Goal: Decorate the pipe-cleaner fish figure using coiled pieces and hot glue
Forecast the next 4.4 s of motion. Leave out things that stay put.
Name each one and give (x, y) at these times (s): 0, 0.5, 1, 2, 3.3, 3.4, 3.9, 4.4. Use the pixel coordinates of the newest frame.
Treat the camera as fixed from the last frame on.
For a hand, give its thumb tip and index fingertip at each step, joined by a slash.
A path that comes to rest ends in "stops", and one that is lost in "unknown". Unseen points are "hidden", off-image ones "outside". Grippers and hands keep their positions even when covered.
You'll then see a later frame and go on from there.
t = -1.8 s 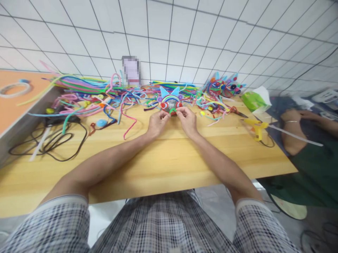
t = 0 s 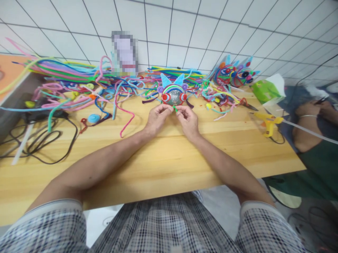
short green pipe-cleaner piece: (175, 109) (175, 103) (175, 103) (175, 103) (199, 87) (202, 86) (184, 105) (191, 103)
left hand: (172, 108)/(172, 111) (171, 108)/(170, 110) (171, 108)/(170, 111) (172, 106)/(172, 110) (167, 131)/(167, 134) (165, 144)/(164, 148) (185, 112)/(176, 115) (118, 102)/(104, 100)
right hand: (176, 111)/(174, 108) (179, 103)/(180, 104) (178, 104)/(181, 105) (178, 105)/(181, 105) (201, 92)/(203, 88) (207, 90)/(207, 88) (188, 108)/(189, 105) (195, 107)/(195, 101)

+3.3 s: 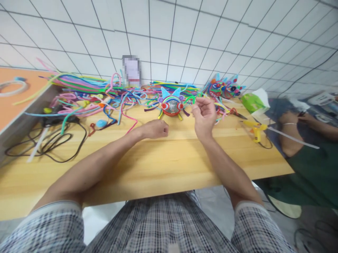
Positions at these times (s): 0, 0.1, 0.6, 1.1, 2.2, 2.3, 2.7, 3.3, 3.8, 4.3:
short green pipe-cleaner piece: (191, 99) (194, 99) (180, 113) (186, 112) (171, 128) (171, 127) (173, 126) (173, 129) stops
left hand: (165, 136)/(165, 138) (164, 146)/(163, 149) (181, 119)/(174, 122) (126, 110)/(115, 108) (172, 125)/(168, 128) (174, 125)/(168, 128) (174, 126)/(170, 128) (173, 131)/(171, 132) stops
right hand: (193, 103)/(195, 100) (196, 101)/(197, 100) (183, 115)/(184, 113) (189, 115)/(189, 110) (178, 128)/(178, 121) (177, 128)/(177, 122) (175, 129)/(174, 128) (176, 129)/(175, 131) (178, 128)/(177, 130) (175, 131)/(174, 132)

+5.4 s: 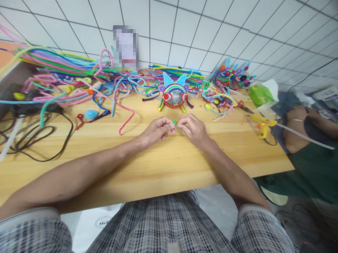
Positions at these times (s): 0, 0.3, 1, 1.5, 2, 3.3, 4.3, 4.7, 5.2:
pipe-cleaner fish figure with blue fins and red eyes: (175, 95) (175, 95) (175, 95) (177, 95) hidden (197, 92) stops
short green pipe-cleaner piece: (175, 124) (174, 123) (158, 98) hidden hidden (160, 88) (184, 108) (186, 107) (163, 89)
pliers with yellow-green handles: (172, 105) (172, 105) (172, 105) (172, 105) (172, 105) (186, 96) (177, 103) (195, 109) (176, 105)
left hand: (176, 126)/(172, 128) (176, 126)/(171, 130) (156, 100)/(153, 105) (171, 99)/(165, 103) (195, 95)/(189, 97) (161, 94)/(156, 97) (184, 108)/(178, 115) (181, 109)/(178, 117) (159, 92)/(160, 98)
right hand: (177, 124)/(176, 127) (178, 123)/(178, 125) (182, 106)/(188, 100) (178, 103)/(185, 92) unknown

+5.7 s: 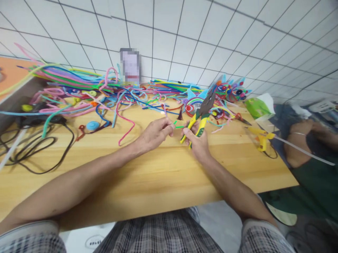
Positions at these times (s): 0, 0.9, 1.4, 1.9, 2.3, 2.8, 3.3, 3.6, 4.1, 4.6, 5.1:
short green pipe-cleaner piece: (177, 126) (179, 131) (178, 132) (178, 134) (177, 135) (171, 117) (171, 119) (170, 118) (169, 120) stops
pliers with yellow-green handles: (200, 118) (200, 118) (197, 119) (195, 119) (195, 120) (187, 121) (179, 125) (179, 125) (176, 128) stops
left hand: (174, 126)/(171, 133) (176, 134)/(179, 133) (176, 135)/(176, 135) (175, 137)/(175, 139) (173, 138)/(173, 141) (168, 122)/(166, 125) stops
right hand: (182, 128)/(185, 121) (181, 130)/(186, 122) (180, 131)/(183, 123) (179, 132)/(182, 124) (178, 132)/(181, 125) (181, 133)/(181, 131) (178, 139)/(177, 136) (177, 140)/(177, 137) (176, 141)/(176, 139) stops

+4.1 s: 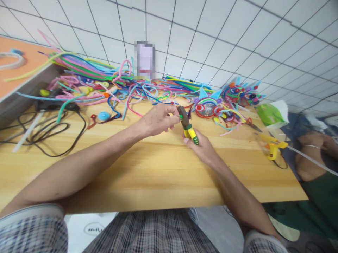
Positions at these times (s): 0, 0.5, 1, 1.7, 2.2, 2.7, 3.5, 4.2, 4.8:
short green pipe-cleaner piece: (181, 117) (181, 118) (181, 118) (181, 118) (182, 116) (184, 117) (187, 127) (188, 132) (188, 131)
pliers with yellow-green handles: (187, 126) (186, 126) (186, 127) (186, 127) (189, 127) (214, 142) (228, 148) stops
left hand: (177, 120)/(177, 124) (177, 120)/(177, 124) (178, 121)/(177, 124) (179, 121)/(176, 124) (179, 119)/(177, 123) (178, 121)/(177, 125) (183, 130)/(181, 133) (185, 134)/(184, 137) (186, 133)/(183, 138)
right hand: (185, 140)/(184, 137) (184, 139)/(184, 137) (183, 139)/(184, 137) (184, 139)/(182, 138) (186, 139)/(183, 136) (216, 149)/(217, 142) (191, 127)/(190, 127) (189, 132)/(190, 135) (194, 130)/(194, 128)

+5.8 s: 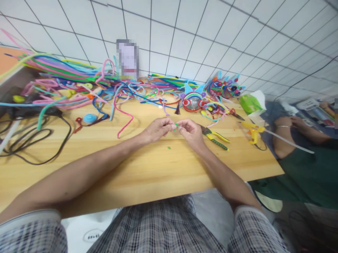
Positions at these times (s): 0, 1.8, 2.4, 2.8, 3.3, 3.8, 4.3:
pipe-cleaner fish figure with blue fins and red eyes: (193, 100) (171, 90) (120, 42) (154, 81) (165, 99) (170, 101) (172, 107)
short green pipe-cleaner piece: (177, 126) (186, 100) (180, 108) (177, 112) (173, 117) (193, 103) (182, 114)
pliers with yellow-green handles: (213, 137) (213, 137) (200, 132) (165, 112) (178, 117) stops
left hand: (178, 127)/(172, 130) (176, 97)/(165, 89) (123, 42)/(124, 41) (160, 83)/(154, 82) (170, 101)/(161, 99) (176, 109)/(163, 101) (177, 115)/(166, 104)
right hand: (176, 128)/(176, 125) (185, 101)/(185, 102) (205, 135)/(205, 137) (171, 117)/(169, 117) (175, 119)/(173, 117) (189, 106)/(190, 107) (183, 111)/(185, 113)

